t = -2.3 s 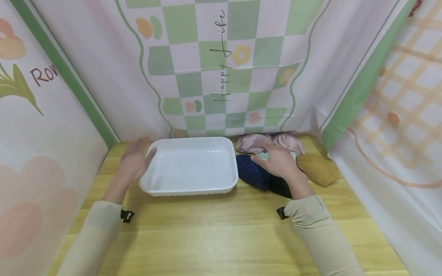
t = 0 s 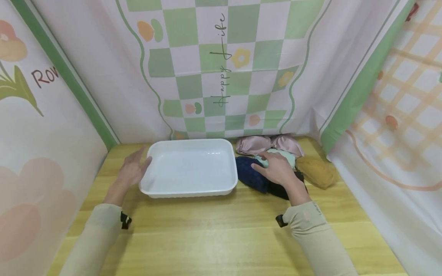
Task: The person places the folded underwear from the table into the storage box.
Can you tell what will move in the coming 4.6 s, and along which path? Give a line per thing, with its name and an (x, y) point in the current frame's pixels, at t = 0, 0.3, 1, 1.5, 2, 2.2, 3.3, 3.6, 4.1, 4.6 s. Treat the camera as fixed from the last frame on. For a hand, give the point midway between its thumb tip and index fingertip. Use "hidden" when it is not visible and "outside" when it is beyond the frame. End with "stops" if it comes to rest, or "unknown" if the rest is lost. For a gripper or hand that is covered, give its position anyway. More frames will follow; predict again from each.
right hand: (265, 160) (265, 160) (266, 160) (267, 162) (266, 162) (266, 162) (265, 167) (265, 169) (264, 171) (263, 173)

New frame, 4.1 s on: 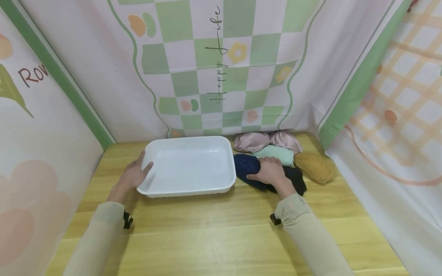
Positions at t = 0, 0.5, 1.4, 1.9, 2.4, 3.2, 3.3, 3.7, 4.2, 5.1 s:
folded navy blue bra: (251, 169) (250, 169) (251, 162) (255, 155) (248, 149) (221, 154) (219, 155) (209, 160) (202, 170) (202, 178)
right hand: (262, 168) (262, 170) (265, 166) (268, 161) (261, 151) (237, 157) (235, 159) (226, 164) (219, 171) (217, 178)

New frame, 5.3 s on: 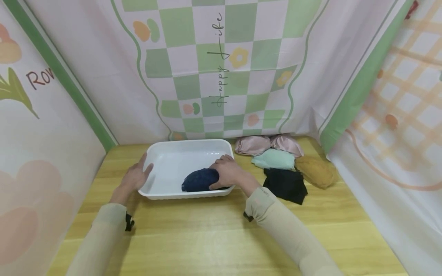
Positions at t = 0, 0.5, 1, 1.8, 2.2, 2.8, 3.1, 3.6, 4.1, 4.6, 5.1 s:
right hand: (219, 179) (219, 171) (224, 167) (239, 164) (244, 164) (249, 164) (251, 164) (256, 164) (262, 165) (267, 166) (274, 166)

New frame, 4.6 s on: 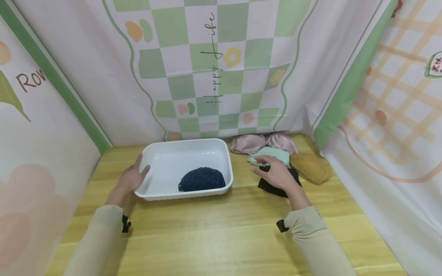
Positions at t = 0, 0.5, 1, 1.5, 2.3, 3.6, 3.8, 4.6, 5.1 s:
folded black underwear: (278, 185) (278, 185) (278, 185) (278, 185) (278, 185) (276, 180) (277, 179) (275, 179) (275, 175)
right hand: (262, 163) (269, 164) (276, 164) (280, 165) (287, 169) (290, 178) (291, 180) (291, 184) (287, 180)

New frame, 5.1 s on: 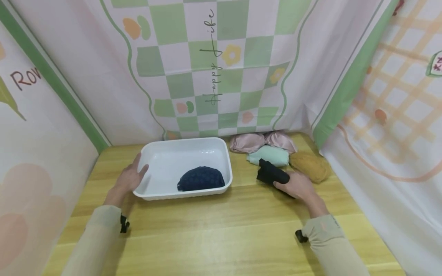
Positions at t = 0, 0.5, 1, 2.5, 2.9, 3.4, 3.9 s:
folded black underwear: (275, 175) (272, 170) (267, 166) (245, 155) (238, 152) (227, 149) (223, 149)
right hand: (287, 180) (284, 174) (280, 173) (258, 162) (250, 159) (240, 155) (235, 155)

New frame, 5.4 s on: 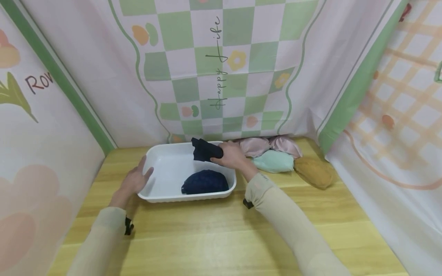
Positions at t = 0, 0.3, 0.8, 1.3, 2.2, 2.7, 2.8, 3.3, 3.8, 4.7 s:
right hand: (223, 154) (222, 155) (221, 155) (222, 155) (222, 152) (225, 151) (226, 151) (232, 152) (235, 151) (245, 150)

